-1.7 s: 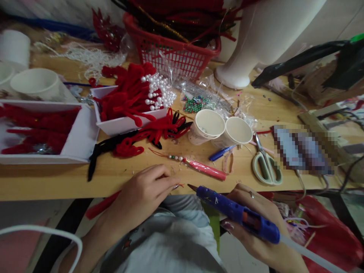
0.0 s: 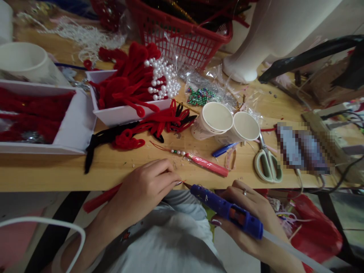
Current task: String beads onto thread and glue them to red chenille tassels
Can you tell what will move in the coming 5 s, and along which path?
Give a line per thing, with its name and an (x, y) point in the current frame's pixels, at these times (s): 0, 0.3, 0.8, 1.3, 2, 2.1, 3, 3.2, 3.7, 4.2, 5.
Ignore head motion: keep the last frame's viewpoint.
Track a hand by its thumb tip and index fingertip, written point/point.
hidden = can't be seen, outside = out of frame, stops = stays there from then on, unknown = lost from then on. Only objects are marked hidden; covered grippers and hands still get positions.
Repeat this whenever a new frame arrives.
blue hot glue gun: (226, 210) (227, 211) (227, 215) (231, 218) (225, 217) (225, 217) (228, 221) (225, 221) (229, 224) (232, 224) outside
right hand: (211, 214)/(220, 209) (212, 214)/(221, 208) (214, 211)/(223, 213) (214, 213)/(225, 213) (211, 212)/(222, 210) (210, 214)/(220, 208) (214, 212)/(223, 211) (213, 213)/(220, 212) (214, 214)/(221, 213) (214, 212)/(221, 211) (318, 167)/(311, 174)

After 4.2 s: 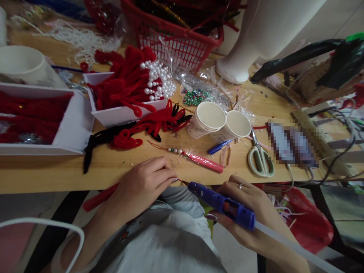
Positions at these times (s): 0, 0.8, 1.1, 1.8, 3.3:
blue hot glue gun: (221, 205) (347, 168) (329, 118) (286, 102) (286, 102)
red tassel with thread: (100, 199) (98, 201) (104, 198) (178, 196) hidden
left hand: (174, 175)/(177, 178) (174, 174)/(178, 180) (173, 176)/(176, 182) (193, 151)/(182, 156) (232, 194)/(206, 200)
right hand: (210, 204)/(217, 204) (302, 159)/(297, 166) (302, 113)/(298, 119) unknown

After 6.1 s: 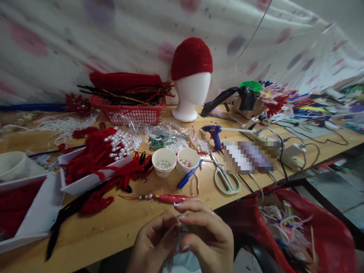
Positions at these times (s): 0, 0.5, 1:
left hand: (179, 225)/(177, 237) (187, 239)/(183, 255) (175, 227)/(174, 244)
right hand: (179, 242)/(179, 228) (189, 268)/(194, 259) (268, 217)/(250, 226)

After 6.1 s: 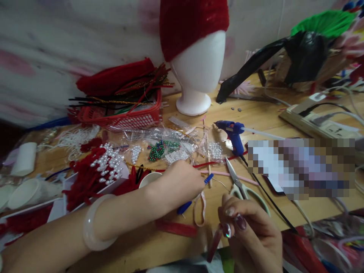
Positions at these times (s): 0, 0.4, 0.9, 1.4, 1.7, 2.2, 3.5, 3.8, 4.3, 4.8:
red tassel with thread: (215, 243) (213, 268) outside outside hidden hidden hidden hidden hidden hidden
large white pearl bead: hidden hidden (94, 257) outside outside outside outside outside outside outside
left hand: (191, 185)/(190, 191) (185, 192)/(191, 198) (85, 252)/(105, 259) outside outside outside outside/(126, 272) outside/(115, 252) outside/(119, 256) outside
right hand: (238, 216)/(229, 218) (227, 226)/(222, 220) outside outside outside outside outside outside outside outside

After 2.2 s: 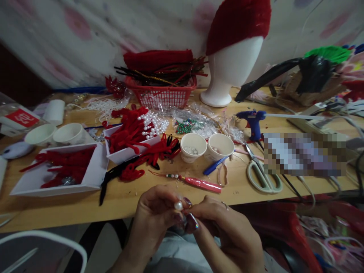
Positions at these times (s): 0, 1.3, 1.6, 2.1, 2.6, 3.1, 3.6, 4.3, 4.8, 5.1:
red tassel with thread: hidden hidden hidden hidden hidden hidden (198, 229) (269, 195) (270, 164) (270, 174)
large white pearl bead: (179, 206) (181, 197) (182, 196) (182, 194) (184, 199) hidden hidden hidden hidden hidden
left hand: (182, 216)/(174, 202) (183, 200)/(180, 192) (180, 197)/(173, 174) (179, 197)/(175, 179) (182, 200)/(183, 189) (180, 211)/(177, 214) (165, 186)/(156, 198) (244, 146)/(237, 154) (198, 130)/(192, 146) (205, 132)/(190, 148)
right hand: (190, 217)/(184, 223) (193, 208)/(181, 200) (190, 204)/(180, 198) (188, 205)/(179, 191) (187, 205)/(178, 198) (182, 214)/(171, 203) (195, 214)/(187, 217) (254, 153)/(232, 169) (273, 134)/(254, 150) (275, 135)/(259, 146)

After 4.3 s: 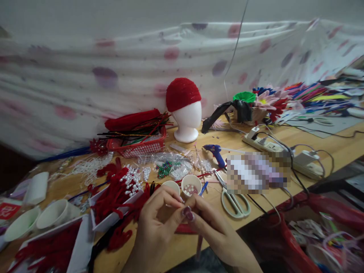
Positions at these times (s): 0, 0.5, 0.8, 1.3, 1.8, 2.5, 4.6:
red tassel with thread: (200, 244) (215, 205) (218, 212) (223, 229) (219, 232) hidden (203, 210)
left hand: (185, 205)/(183, 213) (167, 184)/(165, 199) (172, 185)/(163, 202) (166, 185)/(172, 188) (155, 188)/(161, 195) (128, 160)/(134, 161) (145, 161)/(146, 159)
right hand: (187, 214)/(185, 223) (212, 180)/(209, 190) (216, 177)/(213, 185) (223, 177)/(220, 183) (215, 178)/(215, 179) (214, 177)/(216, 178) (215, 171)/(218, 172)

